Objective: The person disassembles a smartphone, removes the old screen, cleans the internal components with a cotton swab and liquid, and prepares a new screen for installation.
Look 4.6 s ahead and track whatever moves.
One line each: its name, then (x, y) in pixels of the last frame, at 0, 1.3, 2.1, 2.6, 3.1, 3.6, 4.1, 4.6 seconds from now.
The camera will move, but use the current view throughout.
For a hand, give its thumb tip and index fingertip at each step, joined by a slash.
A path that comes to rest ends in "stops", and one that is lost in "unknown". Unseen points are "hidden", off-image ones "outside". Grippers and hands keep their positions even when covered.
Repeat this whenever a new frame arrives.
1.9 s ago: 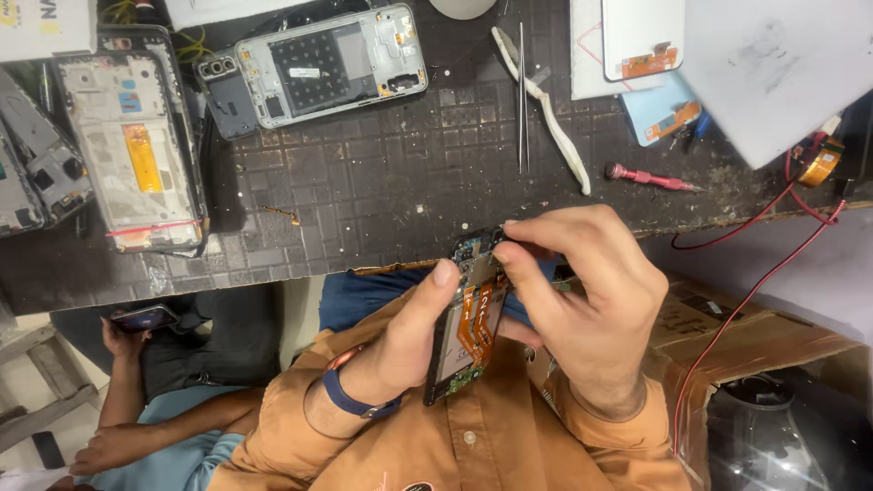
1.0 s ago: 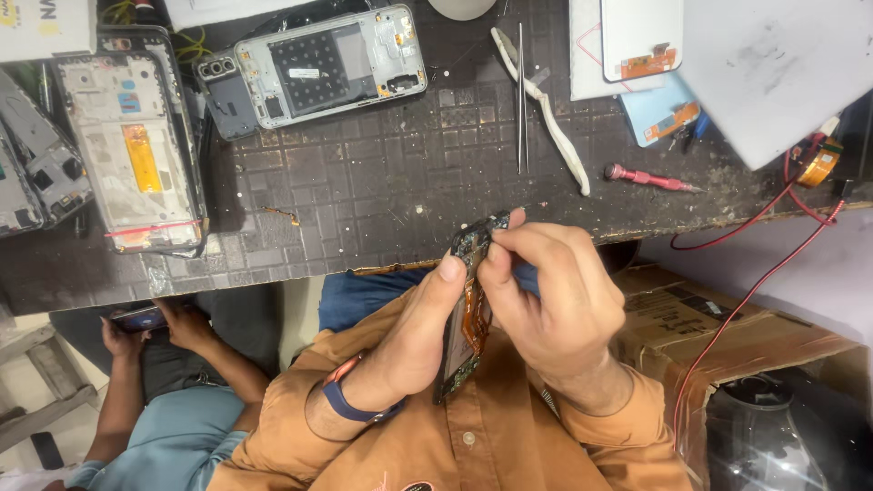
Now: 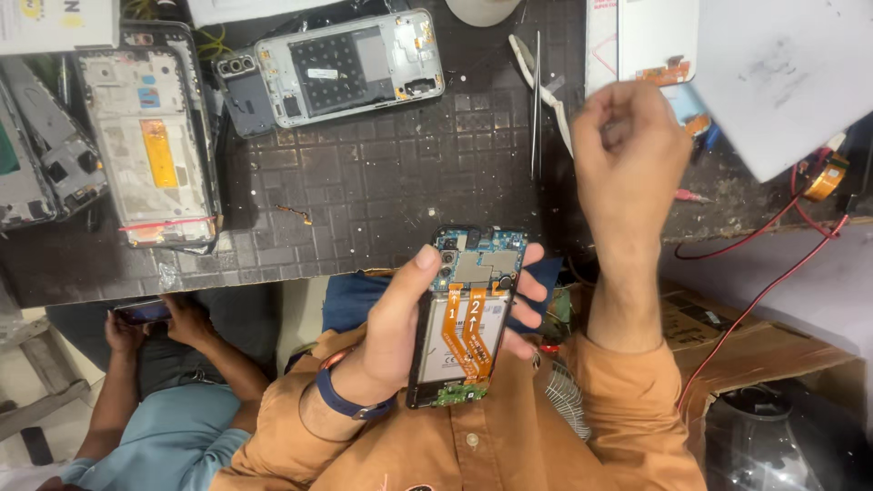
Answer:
black smartphone chassis without screen: (467, 316) (431, 200) (419, 201) stops
white toothbrush: (557, 106) (590, 89) (416, 215) (393, 212) (421, 287) (396, 313) (400, 285) (458, 285)
white plastic bottle: (483, 10) (483, 10) (483, 10) outside (525, 230) (497, 296) (497, 281) (538, 320)
white bottle cap: hidden hidden hidden hidden (630, 241) (500, 62) outside outside
left hand: (425, 243)/(529, 250) (486, 239)/(494, 152) (431, 221)/(463, 215) (393, 214)/(428, 237) (521, 279)/(445, 228) (492, 360)/(430, 298) (483, 348)/(432, 282) (507, 356)/(495, 292)
right hand: (593, 104)/(599, 104) (602, 133)/(619, 132) (469, 219)/(507, 183) outside (594, 244)/(627, 168) (479, 72)/(497, 47) (582, 117)/(524, 79) (553, 365)/(578, 226)

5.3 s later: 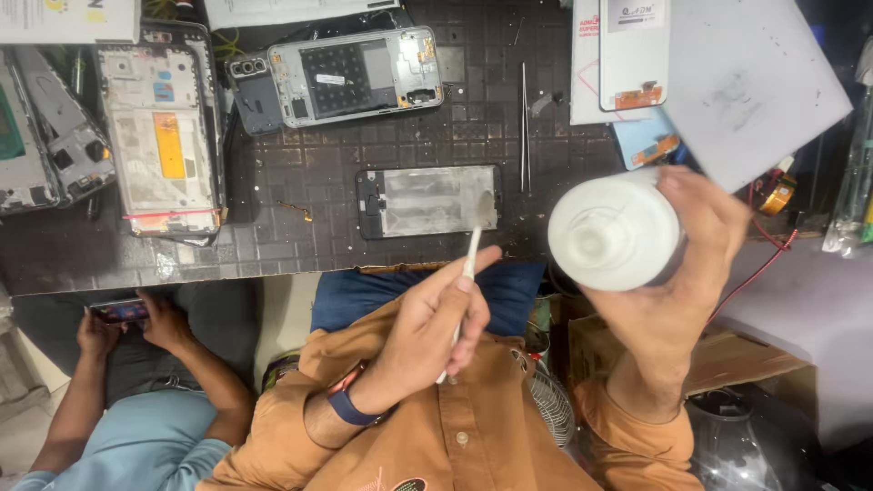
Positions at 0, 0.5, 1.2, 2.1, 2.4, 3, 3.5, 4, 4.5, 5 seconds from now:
white toothbrush: (467, 277) (477, 282) (485, 283) (484, 280) (492, 278) (504, 277) (509, 274) (511, 273) (510, 275) (496, 284)
white plastic bottle: (621, 229) (664, 177) (670, 151) (669, 149) (671, 149) (676, 136) (673, 136) (670, 134) (668, 130) (511, 40)
left hand: (465, 279)/(493, 252) (472, 289)/(506, 265) (481, 287)/(512, 265) (479, 285)/(512, 264) (486, 281)/(520, 264) (499, 282)/(533, 262) (504, 281)/(537, 263) (507, 284)/(540, 264) (505, 285)/(538, 264) (491, 293)/(527, 282)
right hand: (572, 246)/(668, 192) (591, 200)/(622, 181) (605, 189)/(600, 178) (586, 193)/(576, 180) (605, 189)/(573, 194) (611, 198)/(589, 171) (661, 180)/(608, 160) (653, 183)/(610, 161) (651, 171)/(622, 143) (538, 28)/(561, 11)

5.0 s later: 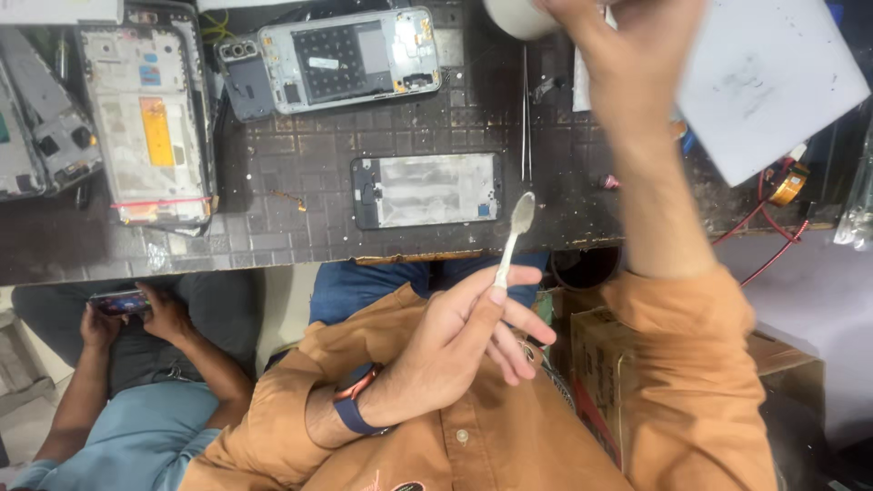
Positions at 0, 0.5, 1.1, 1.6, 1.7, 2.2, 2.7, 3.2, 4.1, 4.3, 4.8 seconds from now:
black smartphone chassis without screen: (427, 190) (427, 190) (427, 190) (427, 190) (422, 192) (426, 202) (377, 209) (379, 207) (383, 219) (380, 214) (391, 220)
white toothbrush: (501, 280) (502, 280) (506, 275) (469, 179) (468, 178) (520, 209) (516, 305) (505, 288) (488, 315) (488, 314) (485, 330)
white plastic bottle: (525, 14) (481, 5) stops
left hand: (496, 289)/(533, 277) (497, 286)/(533, 287) (510, 291)/(525, 293) (481, 306)/(499, 311) (478, 307)/(495, 311) (442, 291)/(426, 205) (393, 214)/(457, 177) (383, 223)/(467, 186) (376, 229)/(464, 194) (373, 232)/(463, 207) (367, 227)/(473, 212)
right hand: (557, 1)/outside outside (514, 268)/(502, 257) (454, 232)/(462, 145) (455, 232)/(467, 150) (456, 269)/(501, 176) (511, 307)/(515, 256) (503, 287)/(510, 286) (495, 296)/(497, 300) (500, 297)/(507, 309) (501, 303)/(502, 320)

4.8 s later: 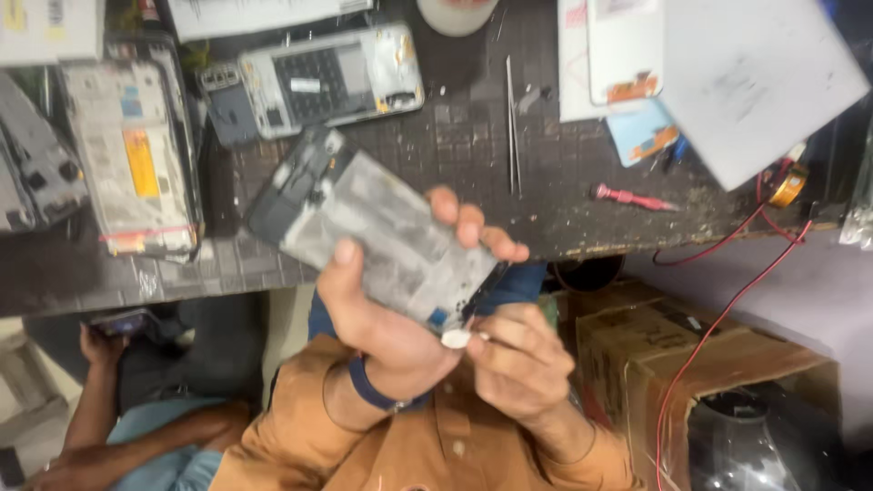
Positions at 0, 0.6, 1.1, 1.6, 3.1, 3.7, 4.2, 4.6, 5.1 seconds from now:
black smartphone chassis without screen: (374, 232) (376, 234) (385, 238) (380, 246) (381, 235) (377, 244) (365, 243) (373, 256) (386, 251)
white toothbrush: (472, 337) (503, 300) (552, 337) (500, 330) (513, 316) (504, 325) (507, 312) (593, 383) (495, 371)
left hand: (344, 241)/(449, 222) (336, 263)/(447, 238) (339, 269)/(465, 240) (335, 278)/(446, 225) (313, 264)/(454, 234) (306, 272)/(430, 218) (296, 274)/(449, 240) (297, 292)/(462, 277) (325, 259)/(485, 237)
right hand: (487, 310)/(488, 326) (497, 308)/(501, 322) (531, 312)/(546, 322) (506, 318)/(509, 323) (508, 313)/(519, 318) (506, 321)/(512, 326) (503, 319)/(510, 324) (559, 360)/(609, 380) (504, 355)/(512, 361)

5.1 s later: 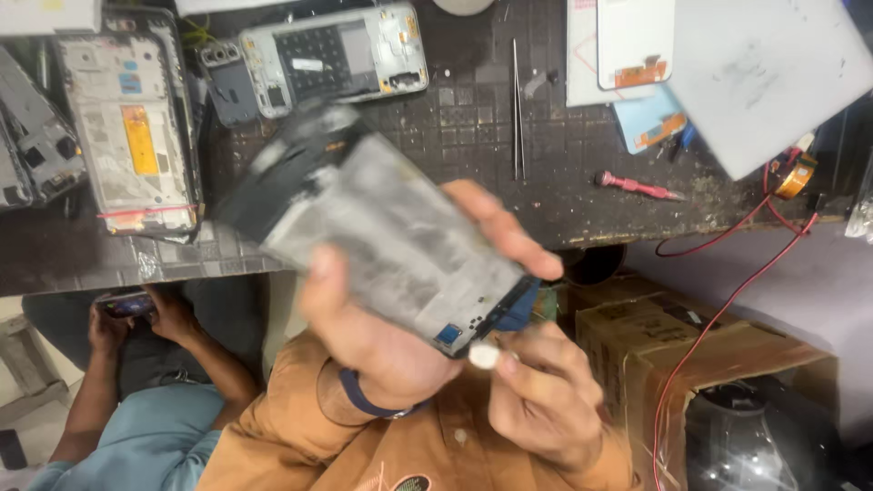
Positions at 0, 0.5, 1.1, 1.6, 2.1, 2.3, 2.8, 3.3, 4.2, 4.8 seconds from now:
black smartphone chassis without screen: (382, 235) (471, 213) (480, 242) (494, 268) (495, 266) (495, 258) (490, 228) (492, 242) (487, 233) (472, 223)
white toothbrush: (494, 359) (542, 303) (530, 309) (633, 215) (577, 320) (613, 196) (604, 236) (639, 224) (535, 279) (577, 231)
left hand: (319, 241)/(483, 220) (490, 220)/(505, 223) (492, 241)/(488, 245) (501, 271)/(487, 277) (504, 265)/(496, 265) (500, 259)/(494, 260) (461, 264)/(463, 211) (466, 273)/(468, 226) (441, 243)/(451, 209) (424, 239)/(433, 204)
right hand: (503, 343)/(511, 348) (543, 297)/(549, 301) (527, 289)/(528, 306) (617, 214)/(621, 236) (545, 319)/(540, 328) (599, 220)/(610, 213) (579, 253)/(596, 212) (605, 203)/(623, 206) (513, 284)/(513, 297) (558, 248)/(550, 256)

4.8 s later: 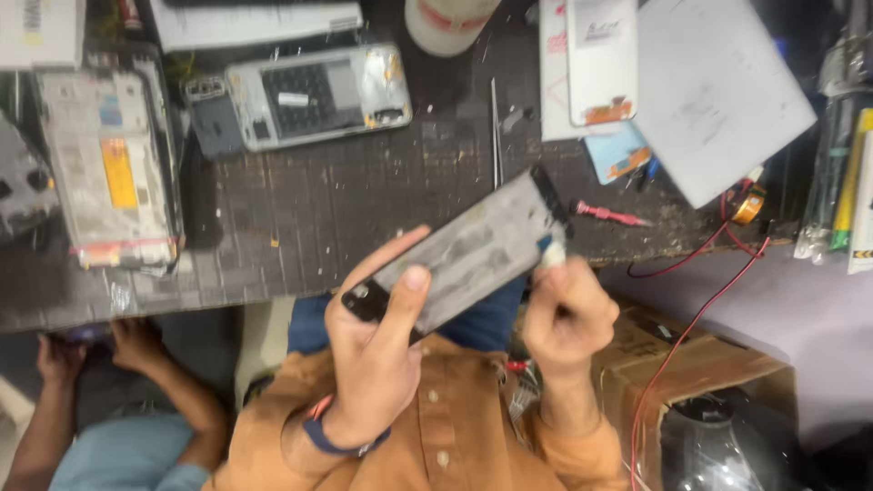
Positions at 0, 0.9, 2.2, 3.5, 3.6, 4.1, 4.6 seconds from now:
black smartphone chassis without screen: (458, 259) (458, 252) (420, 214) (352, 235) (351, 237) (350, 234) (358, 241)
white toothbrush: (555, 262) (548, 246) (533, 305) (457, 313) (430, 351) (509, 336) (484, 306)
left hand: (414, 276)/(421, 240) (417, 270)/(419, 233) (334, 221)/(476, 205) (276, 292)/(428, 222) (278, 281)/(421, 215) (277, 278)/(417, 212) (285, 288)/(414, 222)
right hand: (539, 278)/(531, 286) (530, 269)/(531, 280) (524, 299)/(550, 282) (466, 322)/(466, 329) (450, 352)/(444, 350) (501, 334)/(504, 327) (491, 316)/(487, 307)

